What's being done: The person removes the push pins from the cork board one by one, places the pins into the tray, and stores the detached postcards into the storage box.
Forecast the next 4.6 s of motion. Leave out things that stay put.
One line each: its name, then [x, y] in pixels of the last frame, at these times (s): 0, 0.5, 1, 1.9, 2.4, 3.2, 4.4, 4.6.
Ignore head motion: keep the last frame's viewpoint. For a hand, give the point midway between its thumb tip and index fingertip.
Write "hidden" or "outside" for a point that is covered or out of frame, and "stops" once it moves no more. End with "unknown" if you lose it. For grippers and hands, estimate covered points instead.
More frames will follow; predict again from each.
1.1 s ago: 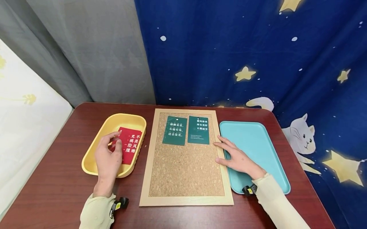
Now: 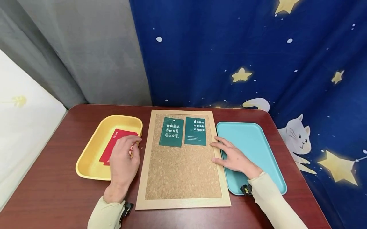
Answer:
left hand: [134, 142] [148, 144] [154, 143] [160, 142] [162, 140] [164, 142] unknown
right hand: [208, 152] [208, 150] [206, 146] [199, 145] [197, 144] [188, 139] [179, 129] [178, 127]

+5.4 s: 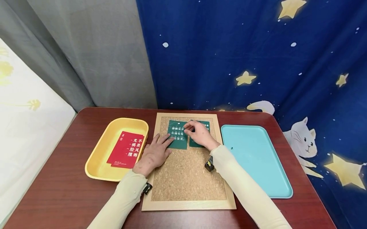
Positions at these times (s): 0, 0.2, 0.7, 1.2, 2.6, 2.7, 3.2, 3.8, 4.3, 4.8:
right hand: [181, 130] [180, 130] [180, 129] [181, 127] [176, 124] stops

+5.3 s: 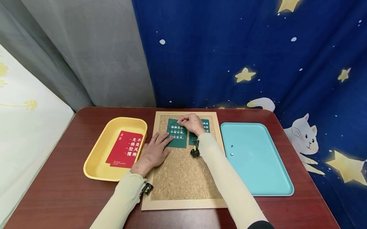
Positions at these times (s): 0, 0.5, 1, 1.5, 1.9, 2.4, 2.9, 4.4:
small white push pin: [178, 122] [178, 122] [179, 123] [180, 122] [181, 123] [184, 123] [185, 123] [194, 122]
right hand: [175, 122] [175, 123] [175, 124] [176, 124] [177, 123] [180, 123] [182, 124] [190, 122]

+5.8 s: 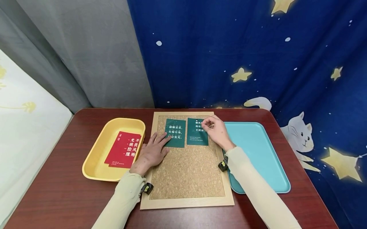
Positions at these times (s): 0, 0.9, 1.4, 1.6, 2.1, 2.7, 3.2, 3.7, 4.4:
small white push pin: [202, 124] [213, 129] [218, 130] [220, 131] [225, 132] [227, 133] [225, 134] hidden hidden
right hand: [199, 125] [211, 129] [216, 130] [218, 131] [223, 132] [225, 133] [223, 133] [217, 134] [208, 140]

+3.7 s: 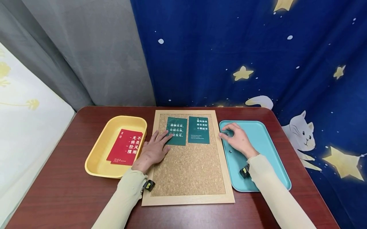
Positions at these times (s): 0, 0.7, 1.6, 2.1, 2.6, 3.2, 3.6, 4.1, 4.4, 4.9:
left hand: [168, 141] [168, 141] [168, 141] [168, 140] [167, 140] [166, 136] [165, 133] [164, 128] [163, 126] [165, 125]
right hand: [218, 133] [209, 138] [207, 140] unknown

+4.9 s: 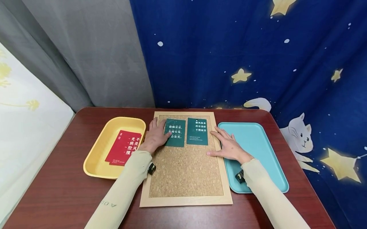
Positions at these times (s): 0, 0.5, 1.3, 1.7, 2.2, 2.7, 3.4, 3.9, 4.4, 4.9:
green postcard with centered white text: [174, 133] [174, 133] [175, 134] [175, 133] [175, 132] [172, 131] [171, 129] [170, 129] [167, 128] [163, 128]
left hand: [164, 126] [165, 125] [167, 128] [166, 131] [166, 129] [164, 126] [164, 122] [162, 122] [160, 121] [155, 121]

